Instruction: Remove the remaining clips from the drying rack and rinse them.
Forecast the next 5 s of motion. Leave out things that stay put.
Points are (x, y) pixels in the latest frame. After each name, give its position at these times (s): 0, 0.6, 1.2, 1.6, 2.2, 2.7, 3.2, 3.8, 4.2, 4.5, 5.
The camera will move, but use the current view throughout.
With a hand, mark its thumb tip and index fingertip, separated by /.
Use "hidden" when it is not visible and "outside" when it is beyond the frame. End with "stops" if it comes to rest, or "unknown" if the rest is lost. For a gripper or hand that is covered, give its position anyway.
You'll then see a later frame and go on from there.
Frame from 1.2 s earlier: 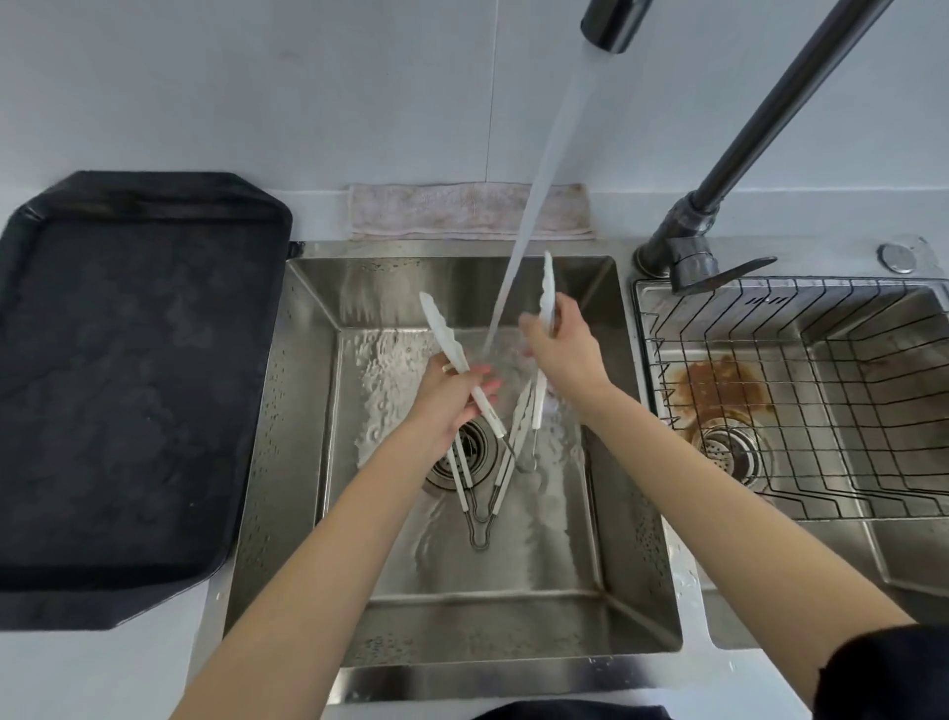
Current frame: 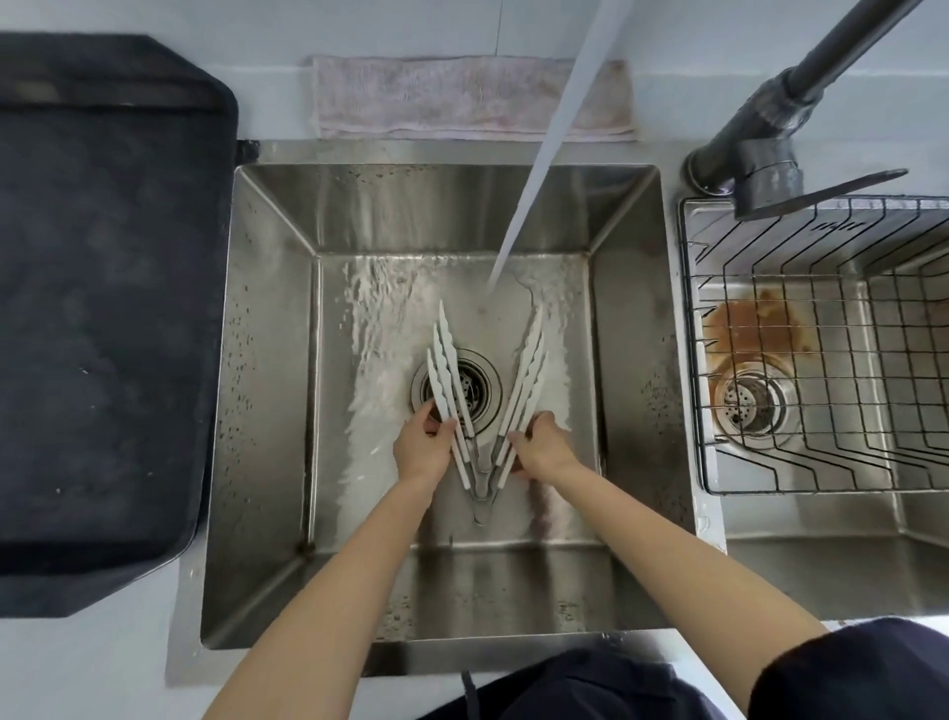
bunch of white tongs (clips): (486, 408) (483, 406) (482, 363) (474, 322) (458, 306) (468, 311) (523, 322) (579, 297) (537, 289) (505, 280) (496, 290)
left hand: (452, 417)/(439, 399) (474, 392)/(430, 374) (457, 348)/(438, 316) (448, 279)/(443, 280) (428, 279)/(423, 251) (447, 299)/(441, 270) (537, 238)/(530, 221) (604, 173)/(574, 184) (487, 180)/(464, 145) (449, 179)/(417, 163) (470, 257)/(478, 236)
right hand: (513, 428)/(530, 426) (505, 382)/(547, 366) (497, 344)/(537, 318) (484, 269)/(516, 249) (490, 158)/(493, 186) (513, 157)/(501, 169) (609, 211)/(580, 212) (670, 205)/(654, 193) (578, 162)/(582, 186) (519, 124)/(537, 136) (562, 133)/(562, 152)

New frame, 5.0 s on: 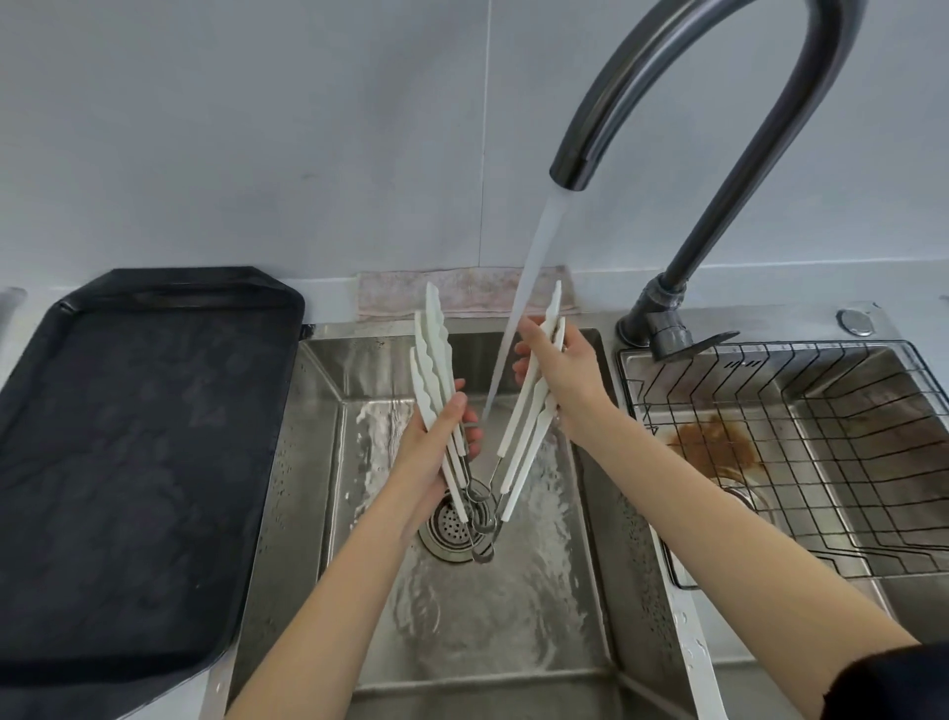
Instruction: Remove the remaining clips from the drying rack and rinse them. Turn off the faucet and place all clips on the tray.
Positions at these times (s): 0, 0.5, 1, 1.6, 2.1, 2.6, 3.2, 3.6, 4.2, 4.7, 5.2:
bunch of white tongs (clips): (483, 419) (491, 435) (495, 438) (488, 454) (496, 510) (449, 491) (177, 411) (173, 409) (175, 404) (168, 399) (168, 399)
left hand: (464, 396)/(469, 382) (469, 406)/(473, 392) (471, 408)/(470, 390) (468, 427)/(468, 408) (482, 497)/(481, 497) (429, 465)/(427, 462) (192, 387)/(203, 388) (186, 400)/(194, 403) (187, 396)/(150, 373) (137, 407)/(110, 374) (192, 397)/(155, 356)
right hand: (518, 318)/(521, 327) (669, 365)/(683, 358) (704, 324)/(707, 312) (579, 378)/(632, 357) (524, 481)/(543, 466) (476, 445)/(501, 437) (262, 369)/(276, 387) (232, 386)/(279, 358) (234, 385)/(270, 325) (204, 416)/(224, 342) (216, 400)/(246, 328)

